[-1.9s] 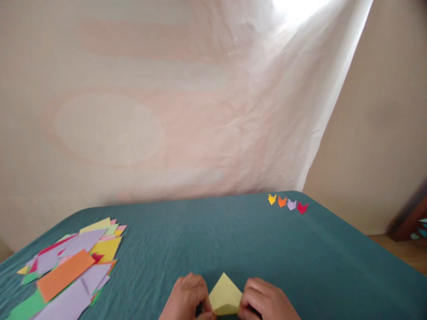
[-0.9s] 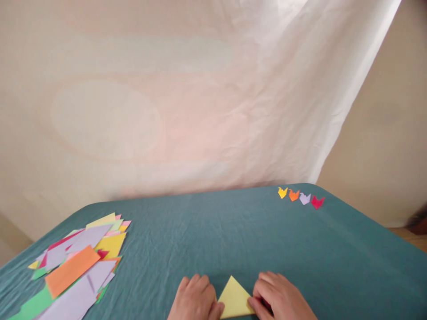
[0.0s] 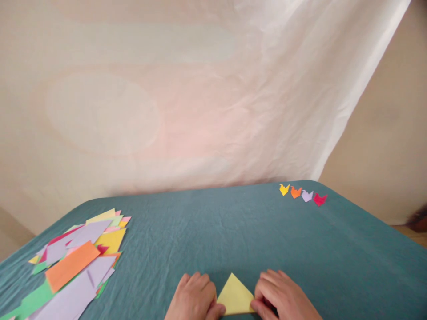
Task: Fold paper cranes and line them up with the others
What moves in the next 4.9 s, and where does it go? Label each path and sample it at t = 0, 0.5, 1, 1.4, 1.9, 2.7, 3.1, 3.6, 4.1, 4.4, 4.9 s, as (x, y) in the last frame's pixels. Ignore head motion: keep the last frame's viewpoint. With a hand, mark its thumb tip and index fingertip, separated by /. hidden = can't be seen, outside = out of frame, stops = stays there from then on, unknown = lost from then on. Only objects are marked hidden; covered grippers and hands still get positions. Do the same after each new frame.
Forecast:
pale yellow origami paper: (235, 297) (234, 294) (235, 295) (232, 299) (231, 302) (229, 244) (230, 250) (230, 247) (230, 248) (231, 249) (233, 250)
left hand: (218, 306)/(212, 310) (215, 298)/(210, 305) (219, 300)/(228, 305) (217, 310)/(227, 295) (215, 312)/(228, 289) (236, 248)/(237, 251) (231, 248)/(233, 263) (230, 246)/(237, 255) (231, 247)/(237, 253) (233, 249)/(239, 256) (237, 252)/(242, 259)
right hand: (259, 297)/(262, 307) (260, 292)/(262, 302) (258, 293)/(255, 296) (250, 299)/(246, 291) (246, 299)/(241, 288) (238, 239)/(229, 237) (237, 243)/(226, 236) (243, 240)/(242, 241) (241, 241)/(241, 245) (240, 241)/(239, 247) (240, 244)/(241, 249)

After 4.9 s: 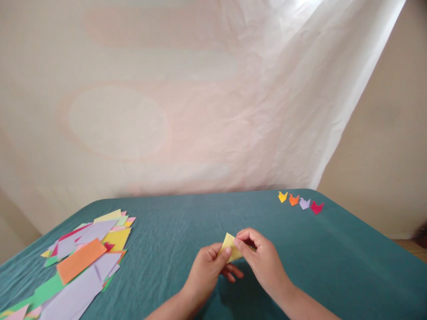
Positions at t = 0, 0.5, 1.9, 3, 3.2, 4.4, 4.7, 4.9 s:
pale yellow origami paper: (231, 246) (231, 247) (231, 249) (236, 242) (236, 243) (227, 268) (225, 267) (224, 266)
left hand: (234, 247)/(239, 255) (234, 247)/(240, 255) (233, 247)/(240, 256) (230, 247)/(236, 253) (230, 244)/(236, 250) (229, 245)/(227, 250) (226, 244)/(226, 252) (224, 244)/(225, 253)
right hand: (238, 241)/(238, 245) (238, 241)/(239, 246) (236, 241)/(230, 248) (244, 232)/(240, 240) (243, 233)/(238, 242) (232, 248)/(229, 260) stops

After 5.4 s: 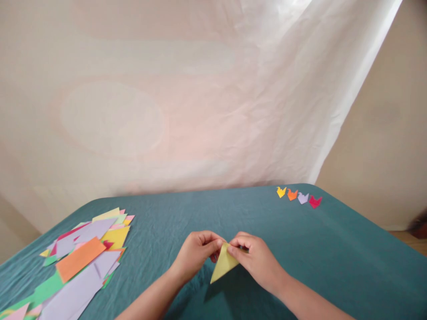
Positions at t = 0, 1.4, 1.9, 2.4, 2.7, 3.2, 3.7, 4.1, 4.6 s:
pale yellow origami paper: (224, 263) (224, 284) (222, 287) (227, 287) (228, 285) (230, 284) (233, 281) (230, 283) (232, 285)
left hand: (224, 241)/(226, 249) (221, 265)/(224, 269) (221, 267)/(229, 268) (222, 267)/(229, 274) (223, 268)/(230, 274) (223, 270)/(230, 277) (226, 295)/(231, 277) (225, 307)/(232, 277) (222, 312)/(232, 275)
right hand: (230, 247)/(229, 257) (233, 265)/(232, 270) (234, 300)/(230, 298) (233, 314)/(219, 296) (225, 319)/(210, 300) (226, 312)/(215, 295) (230, 304)/(225, 298) (233, 304)/(228, 293) (252, 296)/(250, 301)

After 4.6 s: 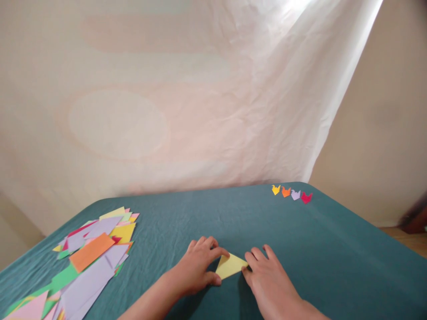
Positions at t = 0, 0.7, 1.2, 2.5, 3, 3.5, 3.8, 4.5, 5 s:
pale yellow origami paper: (230, 266) (229, 266) (225, 265) (226, 266) (229, 268) (228, 268) (226, 265) (220, 270) (223, 263)
left hand: (221, 287)/(230, 257) (217, 287)/(229, 254) (211, 289)/(219, 246) (212, 268)/(220, 269) (216, 262)/(231, 257) (219, 273)/(222, 275) (216, 280)/(221, 275) (219, 257)/(224, 245) (227, 251)/(230, 248)
right hand: (247, 274)/(246, 279) (254, 270)/(253, 280) (246, 258)/(235, 250) (240, 262)/(231, 263) (241, 262)/(224, 254) (237, 268)/(237, 272) (235, 273)/(238, 278) (236, 275)/(229, 279) (233, 268)/(234, 272)

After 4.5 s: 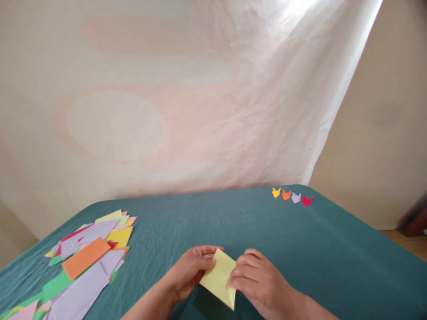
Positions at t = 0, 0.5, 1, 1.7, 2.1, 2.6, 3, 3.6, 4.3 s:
pale yellow origami paper: (220, 278) (224, 271) (230, 274) (231, 276) (231, 277) (231, 278) (231, 277) (226, 288) (233, 272)
left hand: (220, 264)/(224, 251) (228, 259)/(231, 255) (234, 263)/(238, 261) (239, 269)/(244, 263) (238, 270)/(244, 263) (235, 262)/(240, 265) (233, 261)/(237, 266) (227, 269)/(229, 280) (227, 260)/(228, 273)
right hand: (237, 284)/(229, 289) (234, 277)/(236, 281) (237, 264)/(241, 269) (239, 264)/(243, 269) (239, 264)/(245, 271) (238, 262)/(244, 270) (237, 262)/(241, 269) (234, 275)/(237, 275) (239, 260)/(241, 263)

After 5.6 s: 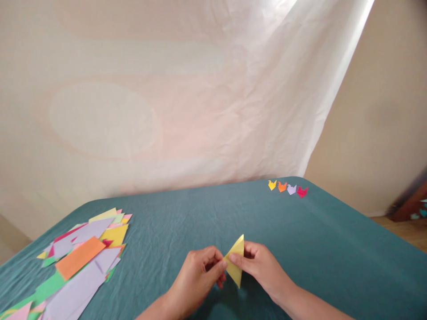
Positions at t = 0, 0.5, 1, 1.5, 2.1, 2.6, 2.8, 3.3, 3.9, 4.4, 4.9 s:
pale yellow origami paper: (236, 261) (235, 261) (234, 269) (215, 274) stops
left hand: (227, 261)/(227, 274) (227, 260)/(226, 274) (226, 264)/(225, 274) (206, 265)/(209, 270) (207, 260)/(210, 263) (207, 263)/(212, 262) stops
right hand: (233, 257)/(231, 261) (231, 257)/(230, 263) (233, 251)/(234, 258) (232, 269)/(223, 275) (230, 281)/(217, 272) (228, 292)/(216, 276) (229, 304)/(212, 285) (227, 318)/(206, 304) (227, 301)/(216, 283) (237, 272)/(229, 265) (246, 264)/(235, 256)

